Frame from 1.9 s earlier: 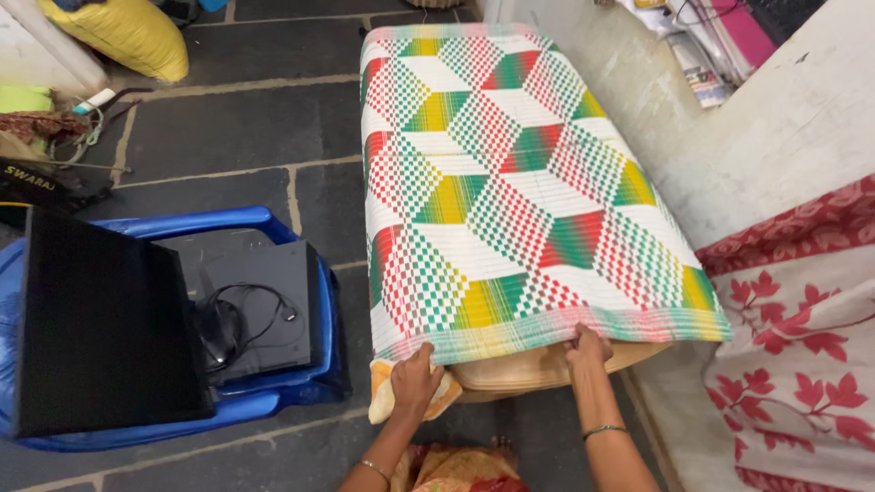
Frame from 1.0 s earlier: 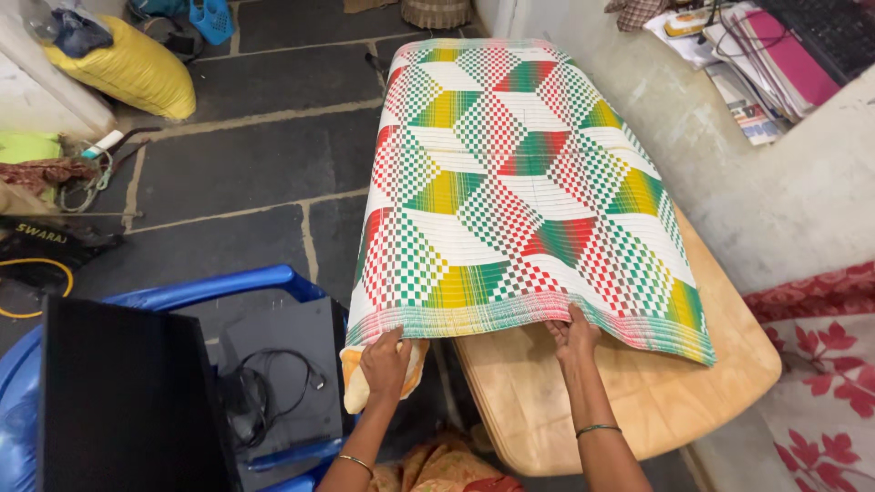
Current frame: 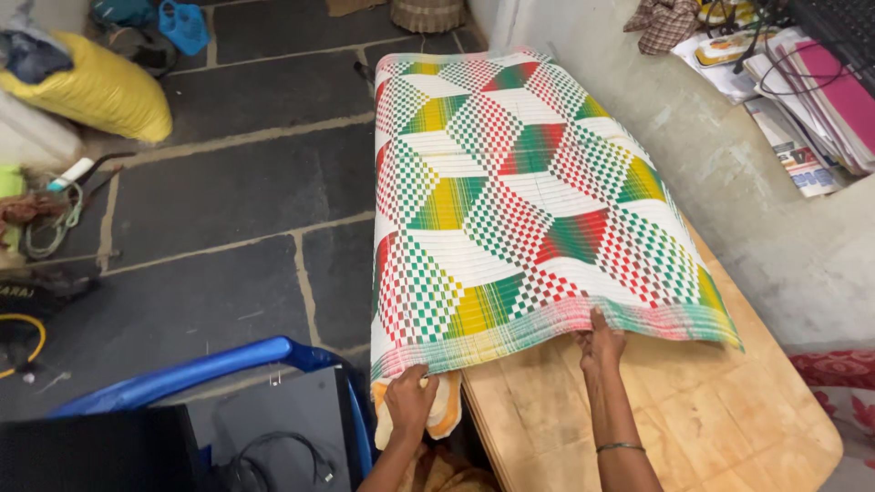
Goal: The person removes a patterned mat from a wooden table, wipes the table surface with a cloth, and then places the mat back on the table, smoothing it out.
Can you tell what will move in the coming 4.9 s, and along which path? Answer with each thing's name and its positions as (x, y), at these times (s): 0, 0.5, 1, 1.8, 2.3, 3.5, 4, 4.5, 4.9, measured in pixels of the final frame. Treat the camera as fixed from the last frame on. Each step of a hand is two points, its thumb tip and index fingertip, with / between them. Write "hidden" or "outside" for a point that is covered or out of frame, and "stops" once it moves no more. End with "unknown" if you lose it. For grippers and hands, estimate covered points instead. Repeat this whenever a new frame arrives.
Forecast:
patterned woven mat: (520, 205) (509, 176) (499, 171) (471, 147) (481, 123) (414, 89) (393, 62) (416, 62) (497, 61)
orange and white cloth: (416, 410) (353, 286) (359, 205) (395, 130) (392, 70) (456, 142) (453, 135) (432, 109) (421, 112)
left hand: (431, 375)/(425, 367) (370, 257)/(362, 246) (389, 187)/(376, 158) (387, 110)/(386, 94) (386, 50)/(387, 40) outside outside outside outside
right hand: (594, 307)/(598, 303) (533, 220)/(539, 220) (501, 166)/(502, 173) (472, 110)/(475, 117) (395, 68)/(418, 68) (484, 126)/(487, 121) (485, 121)/(489, 119) (462, 99)/(469, 98) (451, 105)/(461, 107)

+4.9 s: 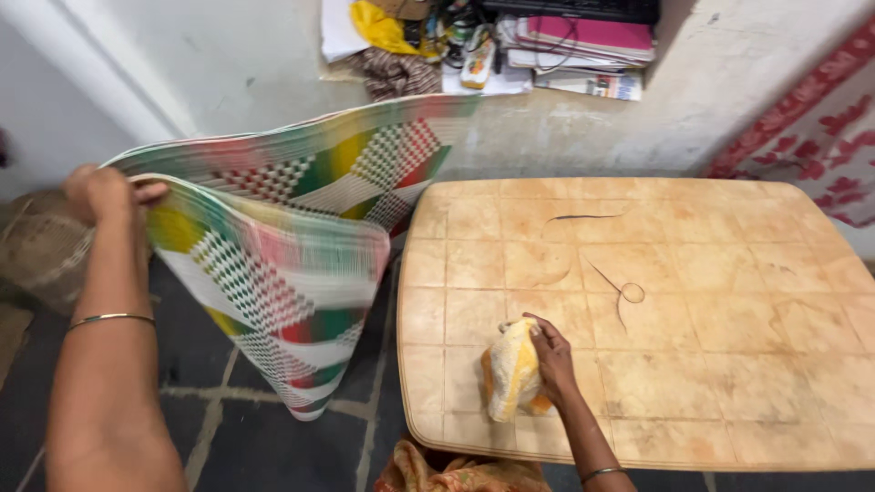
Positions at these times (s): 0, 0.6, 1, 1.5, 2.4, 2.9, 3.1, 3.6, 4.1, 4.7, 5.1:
patterned woven mat: (294, 239) (316, 190) (361, 192) (350, 189) stops
orange and white cloth: (514, 369) (536, 388) (537, 401) (517, 375) (577, 370) (522, 382) (576, 386) (766, 375) outside (691, 347) outside
left hand: (120, 176)/(104, 165) (233, 101)/(199, 99) (368, 132)/(341, 118) (441, 376)/(424, 328) (447, 396)/(426, 335) (470, 381)/(441, 342) (512, 401)/(484, 357) (654, 435)/(634, 370) (673, 431)/(638, 359) (667, 412)/(642, 352) (725, 412)/(692, 352)
right hand: (531, 329)/(524, 316) (563, 355)/(560, 341) (565, 371)/(564, 358) (539, 345)/(547, 339) (545, 364)/(560, 337) (490, 400)/(492, 362) (554, 400)/(549, 365) (741, 384)/(746, 365) outside (694, 364)/(678, 346) outside

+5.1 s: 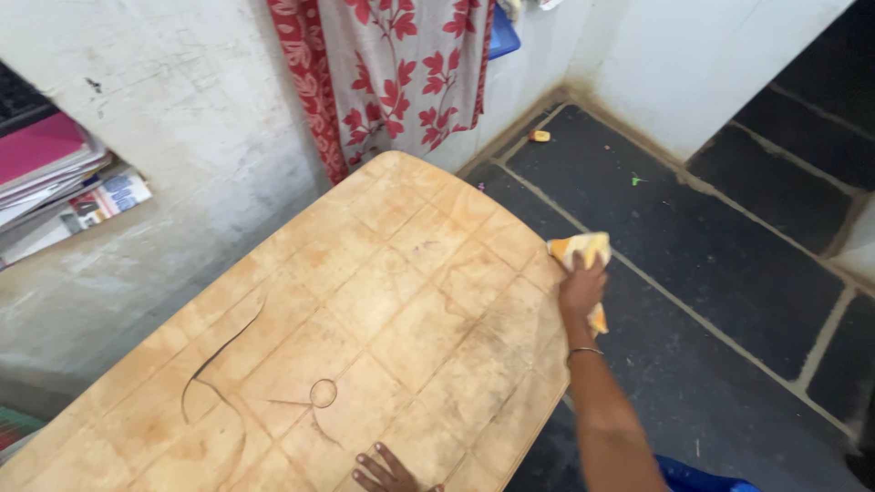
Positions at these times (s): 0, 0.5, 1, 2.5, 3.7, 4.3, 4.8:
orange and white cloth: (582, 271) (351, 426) (513, 307) (493, 285) (399, 222) (377, 196) (268, 266)
left hand: (443, 454)/(373, 437) outside/(370, 452) outside/(364, 452) (359, 374)/(334, 359) (337, 350)/(308, 344) stops
right hand: (567, 276)/(570, 254) (356, 459)/(345, 431) (503, 313)/(504, 293) (487, 305)/(483, 283) (398, 237)/(394, 228) (377, 212)/(368, 200) (277, 276)/(267, 271)

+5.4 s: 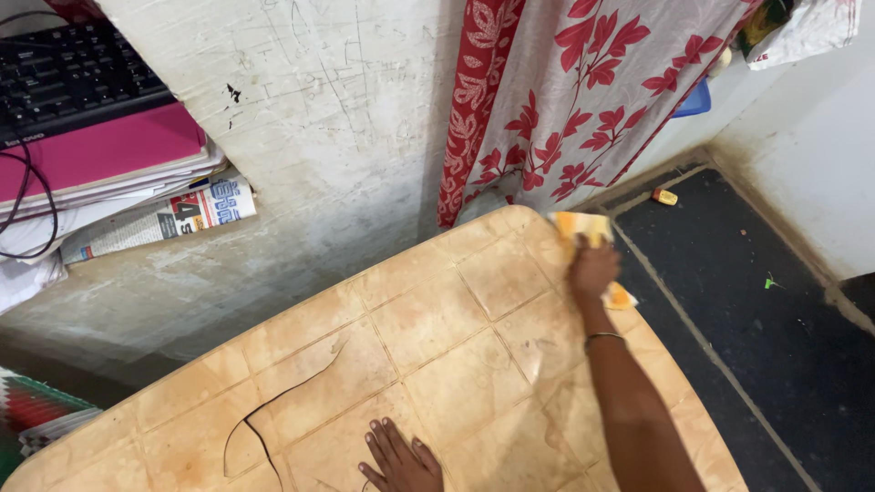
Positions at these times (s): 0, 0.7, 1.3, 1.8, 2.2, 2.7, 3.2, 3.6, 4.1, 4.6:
orange and white cloth: (588, 246) (423, 398) (461, 419) outside outside outside (272, 481) outside (340, 325) outside
left hand: (415, 440)/(385, 421) (421, 437)/(387, 422) outside outside outside outside outside outside outside outside
right hand: (577, 252)/(577, 234) (433, 417)/(416, 398) (451, 443)/(442, 415) outside outside outside outside/(254, 472) outside (330, 340)/(331, 309) outside

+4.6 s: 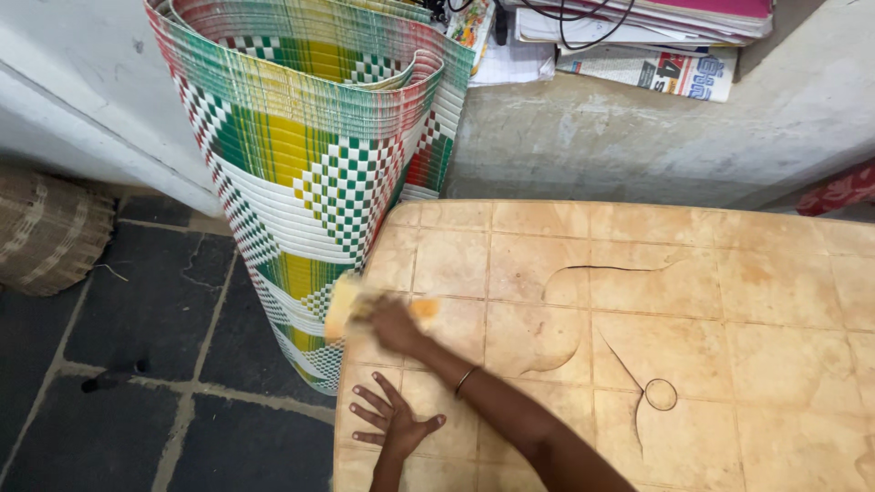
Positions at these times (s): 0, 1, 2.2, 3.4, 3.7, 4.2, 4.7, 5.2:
orange and white cloth: (362, 309) (374, 379) outside outside outside (654, 426) (809, 407) (678, 285)
left hand: (446, 418)/(374, 379) (438, 431)/(369, 400) outside outside outside/(555, 469) outside/(528, 437) (559, 437)/(486, 378) (571, 437)/(494, 372)
right hand: (386, 329)/(358, 321) (397, 402)/(374, 395) outside outside outside (641, 454)/(653, 425) (784, 412)/(820, 393) (657, 300)/(678, 272)

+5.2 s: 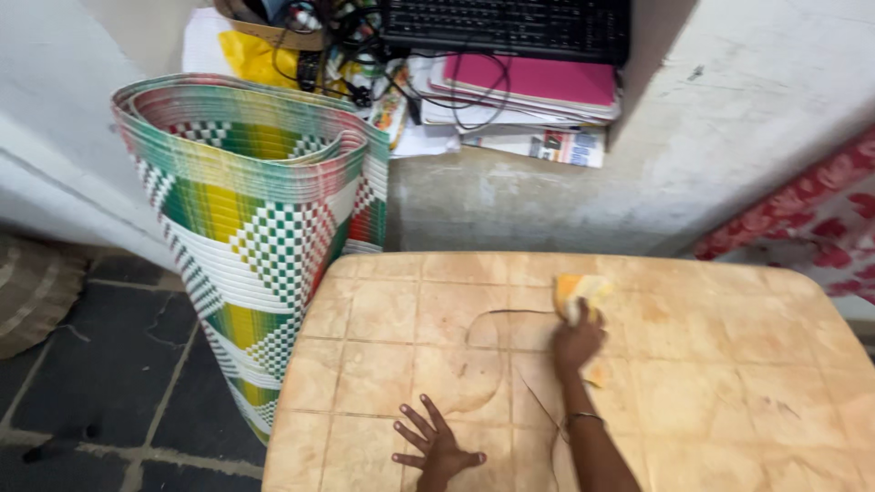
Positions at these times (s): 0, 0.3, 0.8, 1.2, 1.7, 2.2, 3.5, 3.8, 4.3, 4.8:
orange and white cloth: (581, 309) (361, 342) (477, 246) (354, 285) (374, 329) (605, 297) outside outside outside outside
left hand: (489, 459)/(420, 400) (487, 457)/(417, 403) (488, 459)/(417, 401) (488, 453)/(426, 400) (489, 449)/(420, 398) (486, 450)/(413, 396) (474, 432)/(419, 396) outside/(444, 472) outside outside
right hand: (565, 324)/(580, 297) (383, 355)/(367, 338) (464, 269)/(475, 245) (370, 311)/(350, 290) (391, 341)/(385, 321) (579, 310)/(600, 295) outside outside outside outside

